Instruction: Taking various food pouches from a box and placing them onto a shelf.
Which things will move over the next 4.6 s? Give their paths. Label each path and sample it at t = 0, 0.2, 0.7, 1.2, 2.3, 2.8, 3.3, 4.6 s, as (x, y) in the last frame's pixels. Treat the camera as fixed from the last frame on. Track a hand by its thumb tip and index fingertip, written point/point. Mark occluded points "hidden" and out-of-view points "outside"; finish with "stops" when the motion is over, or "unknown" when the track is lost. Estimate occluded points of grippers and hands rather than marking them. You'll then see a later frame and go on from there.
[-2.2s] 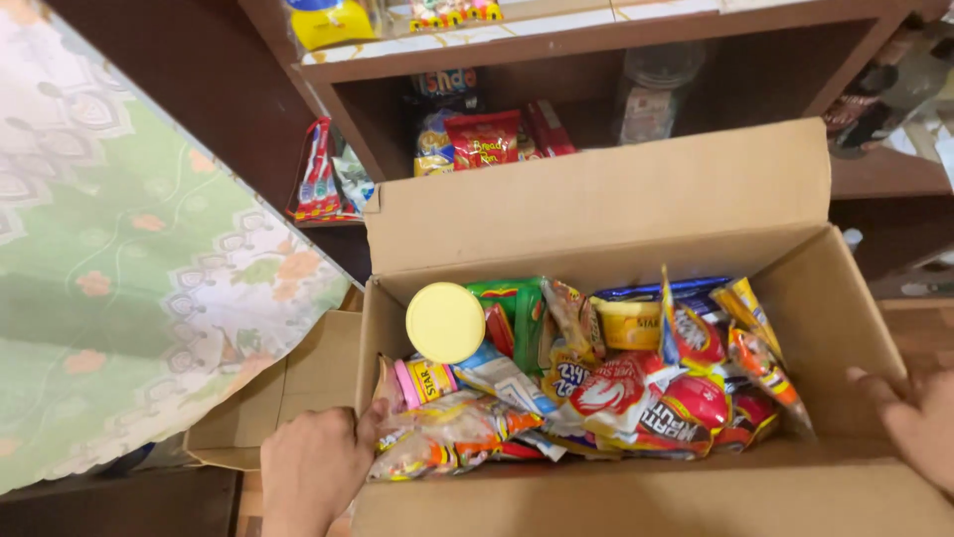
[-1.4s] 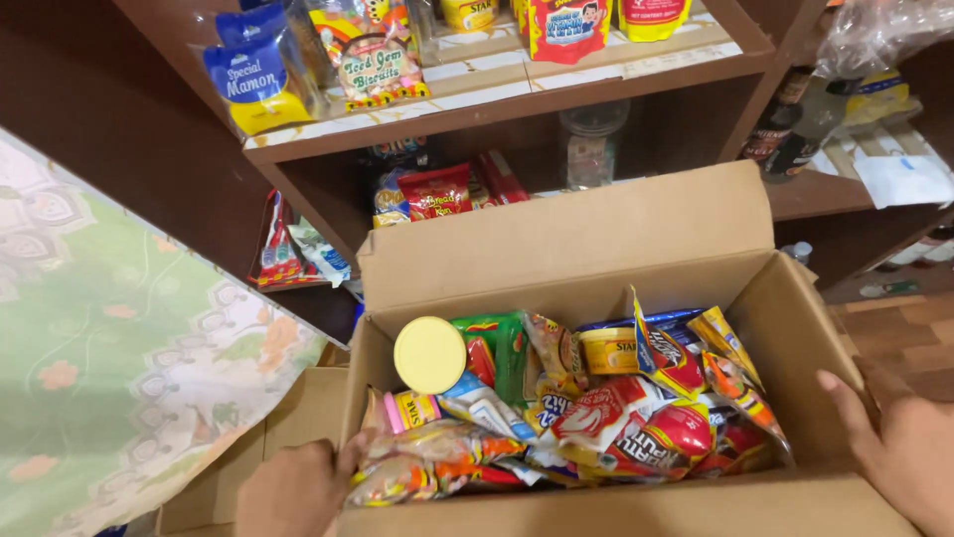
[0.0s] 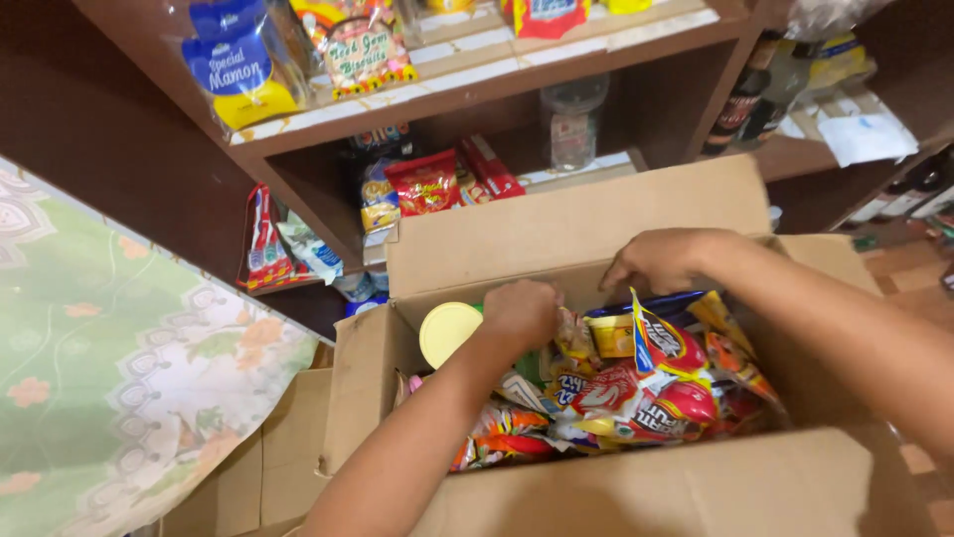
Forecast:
red and yellow Datu Puti soy sauce pouch: (665, 343) (673, 332) (609, 291) (575, 293) (594, 257) (587, 254) (582, 262) (610, 205)
left hand: (561, 312)/(554, 305) (568, 295)/(566, 296) (565, 311)/(566, 296) (549, 283)/(548, 284) (582, 300)/(576, 281) (600, 276)/(590, 239) (585, 290)/(606, 271) (585, 275)/(554, 208)
right hand: (645, 293)/(601, 287) (663, 322)/(614, 306) (582, 238)/(590, 233) (617, 333)/(604, 322) (598, 307)/(581, 283) (616, 248)/(590, 260) (611, 251)/(582, 274) (617, 267)/(603, 220)

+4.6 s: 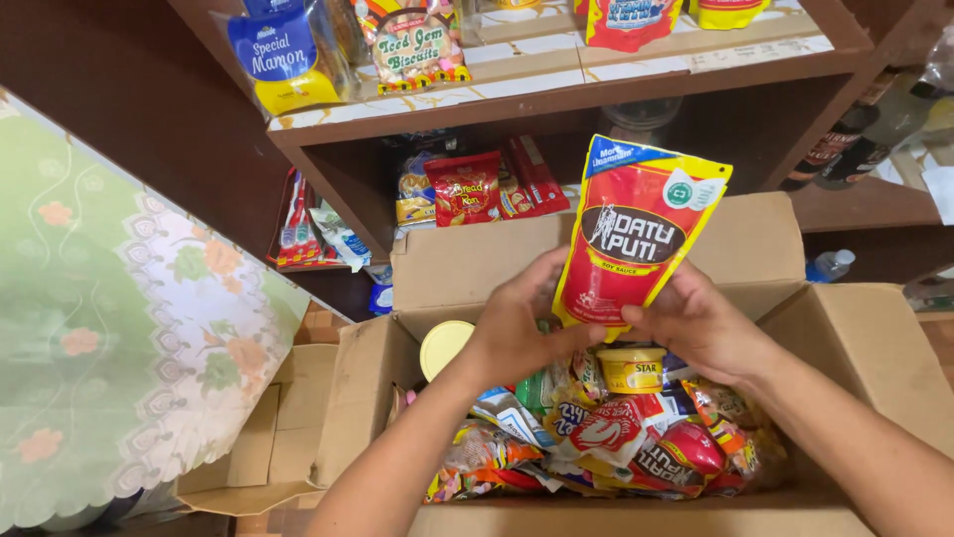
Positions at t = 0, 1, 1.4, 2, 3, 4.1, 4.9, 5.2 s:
red and yellow Datu Puti soy sauce pouch: (634, 243) (598, 301) (597, 310) (622, 318) (913, 15) outside outside outside
Papa banana ketchup pouch: (632, 15) (632, 15) (632, 15) (632, 15) (632, 15) (632, 15) outside outside
left hand: (596, 322)/(573, 241) (566, 279)/(566, 267) (562, 276)/(575, 262) (611, 347)/(597, 279) (738, 152)/(719, 104) (723, 37)/(683, 37) (704, 19)/outside outside
right hand: (631, 313)/(623, 257) (636, 285)/(602, 285) (653, 269)/(605, 278) (690, 246)/(634, 253) (763, 123)/(760, 76) (746, 11)/outside outside outside

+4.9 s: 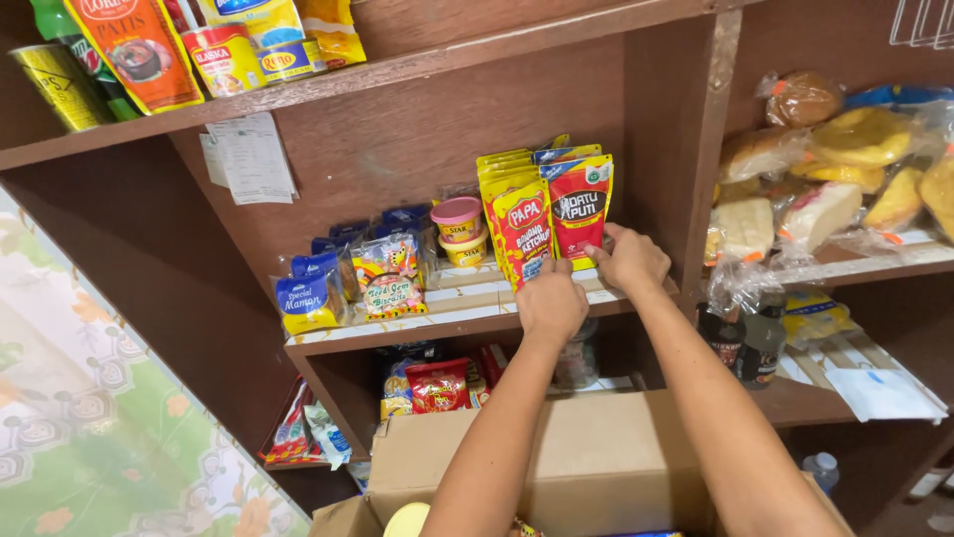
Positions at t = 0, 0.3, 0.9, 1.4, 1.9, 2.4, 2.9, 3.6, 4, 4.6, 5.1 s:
red and yellow Datu Puti soy sauce pouch: (578, 212) (576, 204) (574, 205) (573, 208) (528, 301) stops
white and red Silver Swan soy sauce pouch: outside outside outside outside outside outside outside outside outside outside (533, 501)
Papa banana ketchup pouch: (525, 236) (523, 235) (520, 234) (448, 336) stops
left hand: (571, 285)/(565, 272) (564, 277)/(562, 270) (573, 281)/(574, 267) (576, 285)/(579, 262) (566, 356)/(566, 334) outside outside outside outside outside (505, 500)/(508, 498)
right hand: (584, 250)/(599, 227) (577, 243)/(596, 227) (581, 254)/(593, 232) (582, 257)/(599, 237) (604, 297)/(614, 271) (528, 498)/(514, 490) outside outside outside (556, 452)/(541, 465) (549, 462)/(518, 463)

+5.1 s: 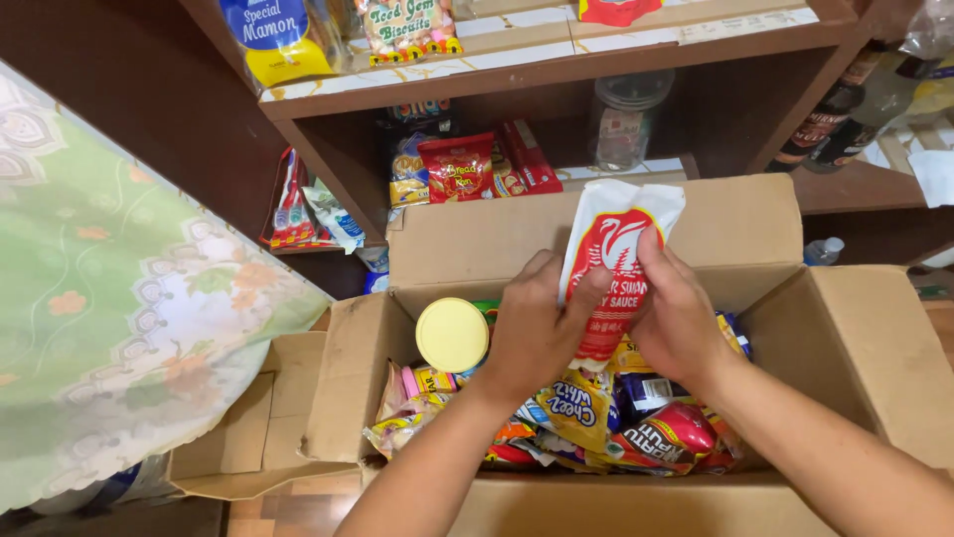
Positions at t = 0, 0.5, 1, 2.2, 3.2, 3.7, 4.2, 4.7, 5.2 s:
white and red Silver Swan soy sauce pouch: (616, 272) (586, 319) (575, 330) (604, 311) (627, 255) (601, 264) (593, 295) (611, 300) (593, 326)
left hand: (607, 275)/(597, 270) (553, 240)/(556, 240) (538, 242)/(535, 264) (588, 279)/(579, 257) (606, 317)/(589, 313) (577, 278)/(563, 274) (542, 240)/(570, 255) (557, 248)/(576, 264) (547, 238)/(579, 251)
right hand: (654, 228)/(602, 229) (615, 253)/(573, 261) (612, 255)/(561, 271) (605, 281)/(571, 289) (640, 242)/(604, 235) (619, 260)/(593, 236) (643, 253)/(582, 245) (666, 237)/(621, 219) (650, 240)/(594, 236)

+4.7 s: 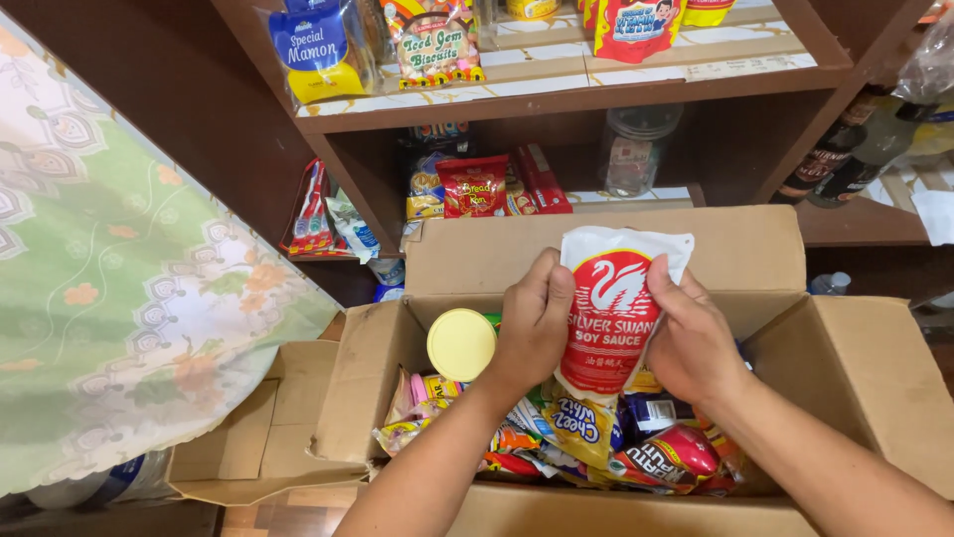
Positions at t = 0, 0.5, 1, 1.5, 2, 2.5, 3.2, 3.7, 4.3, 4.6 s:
white and red Silver Swan soy sauce pouch: (614, 310) (598, 332) (636, 295) (616, 279) (601, 270) (593, 287) (588, 307) (594, 319) (603, 265) (601, 241)
left hand: (565, 265)/(581, 282) (556, 256)/(585, 270) (621, 342)/(580, 249) (604, 334)/(612, 288) (605, 357)/(604, 267) (581, 292)/(572, 258) (555, 261)/(571, 269) (558, 266)/(589, 270) (598, 343)/(600, 305) (614, 310)/(605, 259)
right hand: (664, 260)/(624, 244) (650, 262)/(598, 258) (705, 238)/(652, 234) (655, 265)/(630, 245) (611, 316)/(597, 263) (604, 344)/(588, 289) (631, 270)/(585, 271) (651, 260)/(603, 266) (621, 300)/(616, 257) (616, 313)/(613, 247)

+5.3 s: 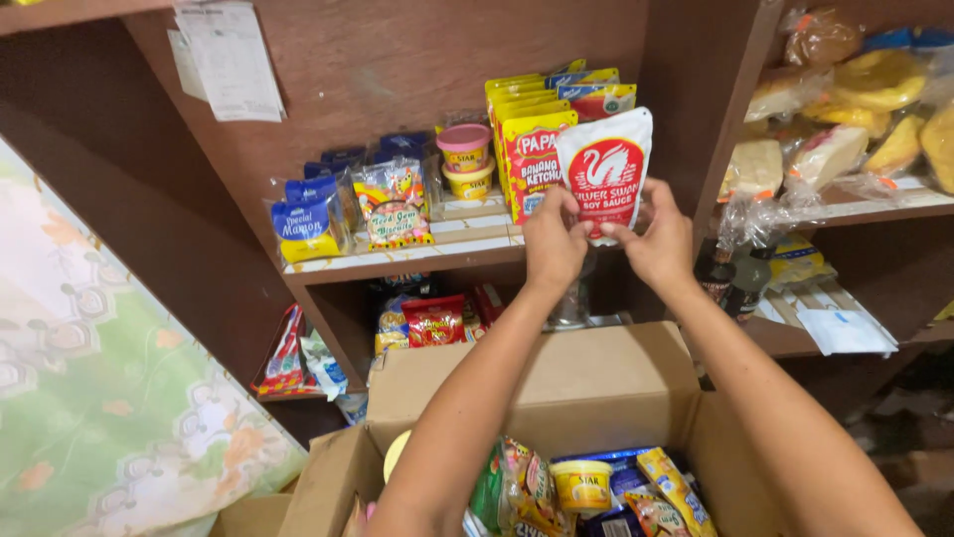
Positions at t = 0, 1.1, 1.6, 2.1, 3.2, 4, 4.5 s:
white and red Silver Swan soy sauce pouch: (607, 176) (598, 139) (595, 138) (599, 137) (580, 207) hidden hidden
left hand: (587, 224)/(566, 210) (575, 209)/(581, 183) (573, 205)/(579, 184) (573, 203)/(578, 191) (518, 385)/(523, 378) (473, 464)/(473, 439) (489, 471)/(496, 436)
right hand: (602, 227)/(632, 187) (587, 196)/(621, 167) (586, 192)/(621, 162) (584, 199)/(616, 153) (532, 322)/(534, 283) (509, 498)/(492, 486) (505, 502)/(492, 491)

